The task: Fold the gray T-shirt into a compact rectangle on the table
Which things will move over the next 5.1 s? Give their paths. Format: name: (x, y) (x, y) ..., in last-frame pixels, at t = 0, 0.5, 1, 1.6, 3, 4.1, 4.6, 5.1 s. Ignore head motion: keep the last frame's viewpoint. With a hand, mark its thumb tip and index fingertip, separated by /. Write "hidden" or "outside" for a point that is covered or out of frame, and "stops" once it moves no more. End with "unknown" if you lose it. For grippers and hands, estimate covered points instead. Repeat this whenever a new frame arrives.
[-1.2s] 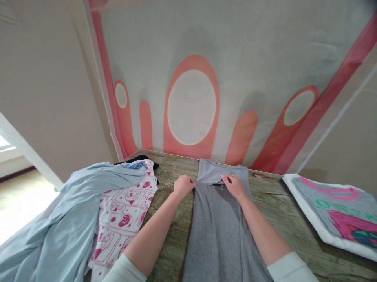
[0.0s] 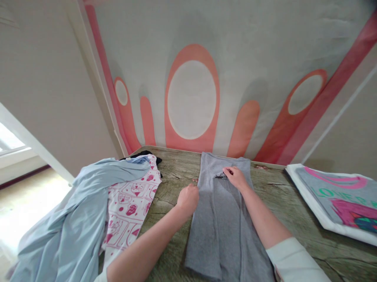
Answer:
gray T-shirt: (226, 210) (226, 210) (226, 211) (226, 211) (223, 213) (234, 210) (238, 209) (237, 208)
left hand: (197, 194)/(196, 197) (192, 191)/(192, 192) (222, 221)/(208, 210) (201, 207)/(200, 206) (192, 189)/(193, 184) (217, 160)/(214, 157) (214, 172)/(214, 166) (212, 190)/(217, 186)
right hand: (225, 170)/(224, 171) (225, 170)/(224, 171) (225, 170)/(224, 171) (225, 170)/(224, 171) (203, 184)/(204, 184) (218, 193)/(219, 191) (218, 201)/(219, 201) unknown

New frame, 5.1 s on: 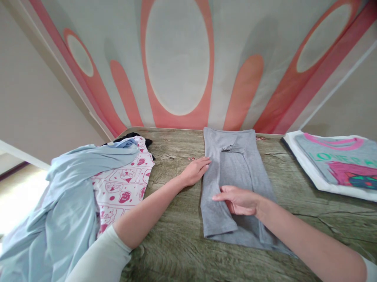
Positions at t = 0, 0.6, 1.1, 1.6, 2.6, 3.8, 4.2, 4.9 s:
gray T-shirt: (236, 182) (235, 182) (235, 185) (235, 186) (236, 183) (230, 192) (226, 185) (227, 182)
left hand: (208, 167)/(214, 162) (209, 170)/(214, 163) (215, 187)/(217, 174) (220, 199)/(218, 179) (217, 185)/(217, 170) (210, 187)/(214, 171) (199, 136)/(200, 133) (200, 137)/(199, 136)

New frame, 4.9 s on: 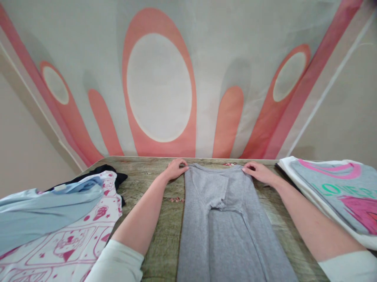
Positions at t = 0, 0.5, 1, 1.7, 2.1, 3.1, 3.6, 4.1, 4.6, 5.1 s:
gray T-shirt: (226, 233) (224, 231) (225, 230) (224, 229) (223, 228) stops
left hand: (188, 169)/(187, 167) (185, 164)/(184, 165) (188, 164)/(189, 162) (185, 167)/(186, 165) (182, 163)/(183, 163) (183, 166)/(182, 168) (221, 183)/(224, 177) (223, 184)/(224, 175) (223, 186)/(224, 175) (224, 187)/(224, 175)
right hand: (243, 169)/(244, 171) (243, 167)/(245, 169) (243, 164)/(241, 162) (217, 174)/(217, 173) (219, 172)/(218, 168) (219, 175)/(217, 169) (242, 162)/(239, 160) (240, 166)/(236, 162) (241, 163)/(242, 163) (229, 178)/(228, 166)

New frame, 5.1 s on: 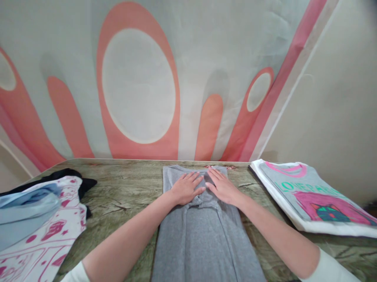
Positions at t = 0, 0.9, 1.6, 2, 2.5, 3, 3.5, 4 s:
left hand: (204, 190)/(204, 178) (175, 172)/(174, 171) (168, 169)/(171, 167) (169, 169)/(172, 166) (189, 182)/(186, 172) (190, 182)/(191, 172) (199, 189)/(199, 179) (178, 174)/(181, 172)
right hand: (210, 181)/(209, 169) (201, 179)/(202, 177) (202, 179)/(202, 176) (203, 179)/(202, 175) (194, 203)/(187, 196) (205, 231)/(194, 209) (215, 207)/(210, 189) (203, 177)/(204, 177)

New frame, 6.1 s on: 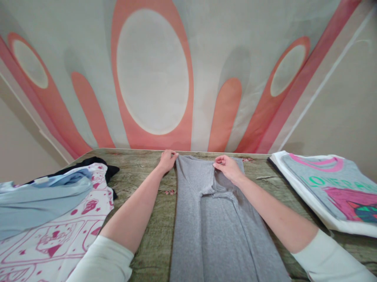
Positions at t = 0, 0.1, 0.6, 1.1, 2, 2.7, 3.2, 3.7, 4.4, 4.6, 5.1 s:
left hand: (177, 154)/(176, 155) (178, 156)/(177, 157) (173, 155)/(173, 159) (180, 159)/(177, 159) (180, 158)/(179, 155) (208, 175)/(211, 169) (214, 177)/(214, 170) (212, 187)/(214, 182) (211, 176)/(217, 173) (214, 181)/(218, 173) (215, 182)/(218, 172)
right hand: (214, 164)/(216, 161) (214, 164)/(216, 161) (213, 166)/(213, 162) (216, 167)/(214, 162) (217, 168)/(215, 163) (214, 200)/(206, 195) (225, 179)/(217, 178) (226, 180)/(219, 176) (230, 181)/(219, 180) (227, 188)/(217, 192) (219, 200)/(217, 199)

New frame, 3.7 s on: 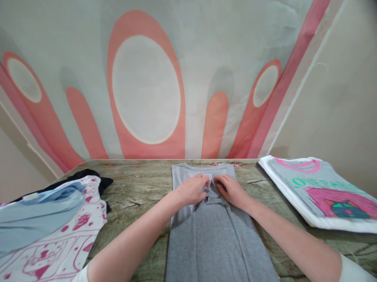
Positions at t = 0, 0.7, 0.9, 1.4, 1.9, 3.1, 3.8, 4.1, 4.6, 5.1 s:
left hand: (205, 194)/(208, 189) (205, 183)/(210, 180) (207, 188)/(211, 180) stops
right hand: (219, 186)/(213, 183) (222, 187)/(212, 187) (219, 194)/(210, 198) (213, 207)/(210, 205) (216, 198)/(212, 202) (223, 180)/(223, 168) (220, 181)/(215, 171) (213, 172)/(212, 172) (208, 173)/(210, 173) (209, 174)/(209, 172)

